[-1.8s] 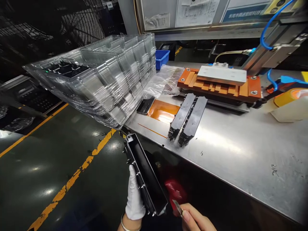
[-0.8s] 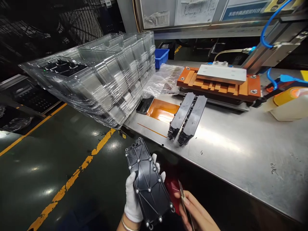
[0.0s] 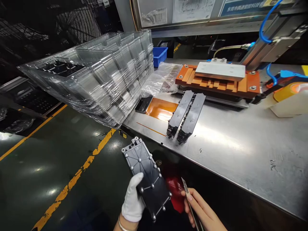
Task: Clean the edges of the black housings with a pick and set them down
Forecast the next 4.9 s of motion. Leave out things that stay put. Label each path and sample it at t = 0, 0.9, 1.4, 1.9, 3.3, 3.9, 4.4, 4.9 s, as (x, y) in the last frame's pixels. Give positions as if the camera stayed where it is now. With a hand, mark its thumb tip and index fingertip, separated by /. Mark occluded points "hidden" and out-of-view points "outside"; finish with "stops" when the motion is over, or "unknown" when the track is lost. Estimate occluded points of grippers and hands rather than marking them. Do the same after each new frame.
black plastic housing: (146, 178) (169, 196) (172, 192) (175, 190) (164, 188) (144, 180) (141, 181) (141, 183)
metal craft knife: (192, 205) (195, 191) (192, 185) (200, 180) hidden (186, 208) (177, 208) (193, 190)
left hand: (142, 175)/(148, 164) (161, 199)/(168, 180) (167, 203)/(168, 176) (165, 205)/(170, 173) (154, 199)/(160, 178) (137, 185)/(152, 165) (139, 179)/(156, 167) (139, 185)/(157, 168)
right hand: (187, 192)/(182, 198) (185, 188)/(190, 196) (193, 184)/(186, 188) (202, 180)/(191, 185) unknown

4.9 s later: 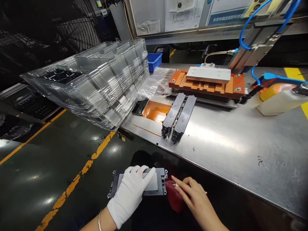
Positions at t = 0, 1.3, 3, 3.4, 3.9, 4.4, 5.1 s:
black plastic housing: (138, 182) (140, 186) (146, 185) (149, 189) (150, 189) (148, 187) (148, 190)
metal craft knife: (187, 188) (179, 209) (172, 189) (177, 197) (180, 205) (178, 184) (176, 187)
left hand: (136, 184)/(154, 168) (136, 189)/(156, 176) (145, 193)/(151, 195) (149, 198)/(160, 203) (150, 201)/(160, 197) (148, 191)/(155, 194) (154, 192)/(156, 191)
right hand: (176, 188)/(171, 177) (172, 198)/(171, 213) (169, 193)/(165, 191) (163, 219)/(172, 203) (166, 217)/(181, 213) (180, 187)/(172, 195) (171, 196)/(174, 192)

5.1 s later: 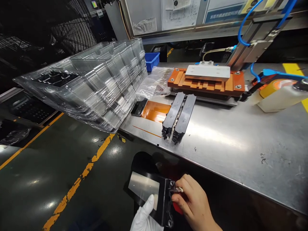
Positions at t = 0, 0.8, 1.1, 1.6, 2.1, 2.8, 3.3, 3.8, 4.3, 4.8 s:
black plastic housing: (150, 194) (148, 187) (145, 186) (144, 182) (133, 180) (126, 190) (130, 179) (130, 179) (132, 175) (139, 174)
metal craft knife: (179, 190) (188, 188) (176, 197) (174, 201) (171, 186) (172, 202) (199, 188) (197, 183) stops
left hand: (157, 195)/(159, 195) (152, 188)/(157, 182) (151, 188)/(154, 182) (149, 188)/(150, 178) (152, 183)/(151, 176) (157, 192)/(150, 179) (152, 180)/(156, 175) (150, 180)/(156, 175) (151, 177)/(157, 172) (155, 181)/(159, 185)
right hand: (174, 200)/(177, 195) (178, 190)/(177, 184) (175, 207)/(169, 200) (163, 200)/(173, 206) (171, 190)/(164, 189) (165, 190)/(160, 196) (169, 188)/(171, 178) (168, 184)/(175, 185) (167, 185)/(176, 186) (167, 196)/(179, 193)

